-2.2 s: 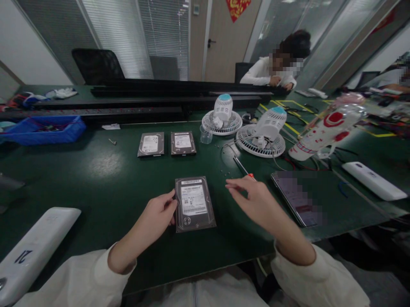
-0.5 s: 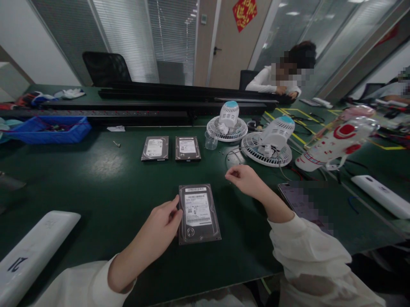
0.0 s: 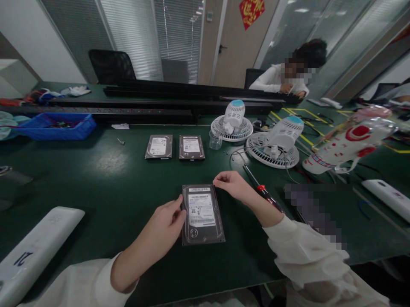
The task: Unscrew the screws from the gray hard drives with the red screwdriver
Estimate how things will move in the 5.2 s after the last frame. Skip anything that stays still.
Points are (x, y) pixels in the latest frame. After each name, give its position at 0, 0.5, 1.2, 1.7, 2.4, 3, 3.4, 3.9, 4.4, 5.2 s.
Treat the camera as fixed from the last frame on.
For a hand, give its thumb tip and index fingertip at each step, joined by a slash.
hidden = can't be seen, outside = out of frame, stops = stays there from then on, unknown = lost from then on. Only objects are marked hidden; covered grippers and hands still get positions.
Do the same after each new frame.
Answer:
red and black screwdriver: (261, 189) (261, 189) (261, 189) (261, 189) (261, 189) (261, 189) (261, 189) (261, 189) (261, 189) (257, 172)
left hand: (187, 209)/(191, 197) (187, 209)/(191, 196) (187, 208)/(192, 197) (188, 208)/(192, 197) (187, 209)/(192, 197) (187, 208)/(192, 198) (187, 209)/(192, 197) (187, 208)/(191, 196) (187, 209)/(190, 197) (196, 223)/(198, 206)
right hand: (209, 180)/(211, 183) (210, 182)/(212, 185) (212, 183)/(213, 186) (212, 182)/(214, 186) (212, 182)/(212, 186) (210, 182)/(213, 186) (210, 181)/(214, 186) (218, 177)/(218, 183) (259, 201)/(270, 197) unknown

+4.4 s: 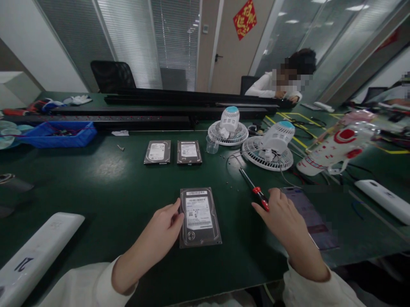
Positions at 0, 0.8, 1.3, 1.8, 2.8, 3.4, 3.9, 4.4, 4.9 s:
red and black screwdriver: (258, 191) (250, 174) (239, 152) (223, 150) (227, 150) (223, 152) (222, 152) stops
left hand: (184, 212)/(188, 200) (193, 225)/(196, 209) (231, 246)/(219, 207) (229, 242)/(217, 208) (205, 185)/(210, 181) (209, 186)/(213, 190) stops

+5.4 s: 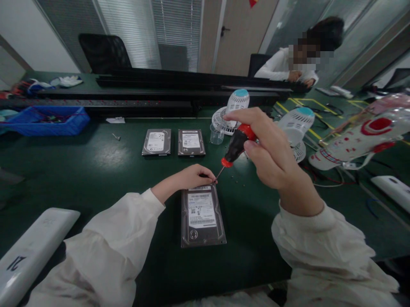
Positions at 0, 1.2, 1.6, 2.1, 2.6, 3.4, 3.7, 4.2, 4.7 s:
left hand: (215, 182)/(217, 186) (226, 252)/(230, 233) stops
right hand: (243, 141)/(223, 121) (232, 144)/(228, 123) (231, 138)/(227, 119) (244, 133)/(231, 112) (231, 142)/(226, 115) (224, 143)/(231, 116) (242, 137)/(224, 117) (234, 141)/(225, 113) (232, 141)/(224, 121)

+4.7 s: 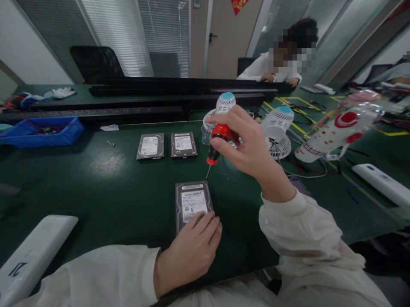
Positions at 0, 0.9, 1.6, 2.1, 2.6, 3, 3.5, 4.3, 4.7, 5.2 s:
right hand: (211, 139)/(205, 122) (207, 145)/(205, 125) (220, 137)/(204, 113) (212, 140)/(205, 116) (209, 142)/(205, 124) (209, 144)/(204, 121) (208, 143)/(210, 124) (212, 141)/(204, 118) (210, 141)/(206, 124) (208, 144)/(202, 118)

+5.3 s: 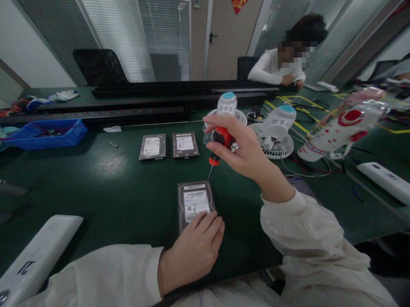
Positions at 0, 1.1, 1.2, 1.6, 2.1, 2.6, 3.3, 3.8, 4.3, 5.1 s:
right hand: (208, 147)/(202, 122) (218, 135)/(205, 120) (220, 135)/(203, 116) (223, 136)/(206, 121) (215, 141)/(208, 119) (214, 145)/(207, 122) (216, 143)/(205, 127) (220, 144)/(206, 120) (218, 142)/(210, 126) (218, 141)/(210, 126)

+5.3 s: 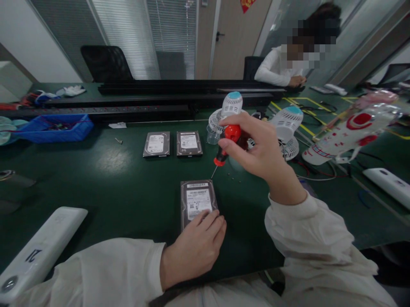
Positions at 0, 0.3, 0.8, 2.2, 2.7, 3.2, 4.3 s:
right hand: (219, 143)/(217, 127) (219, 144)/(216, 122) (219, 143)/(218, 118) (220, 145)/(214, 126) (215, 148)/(217, 129) (219, 142)/(215, 128) (218, 141)/(214, 122)

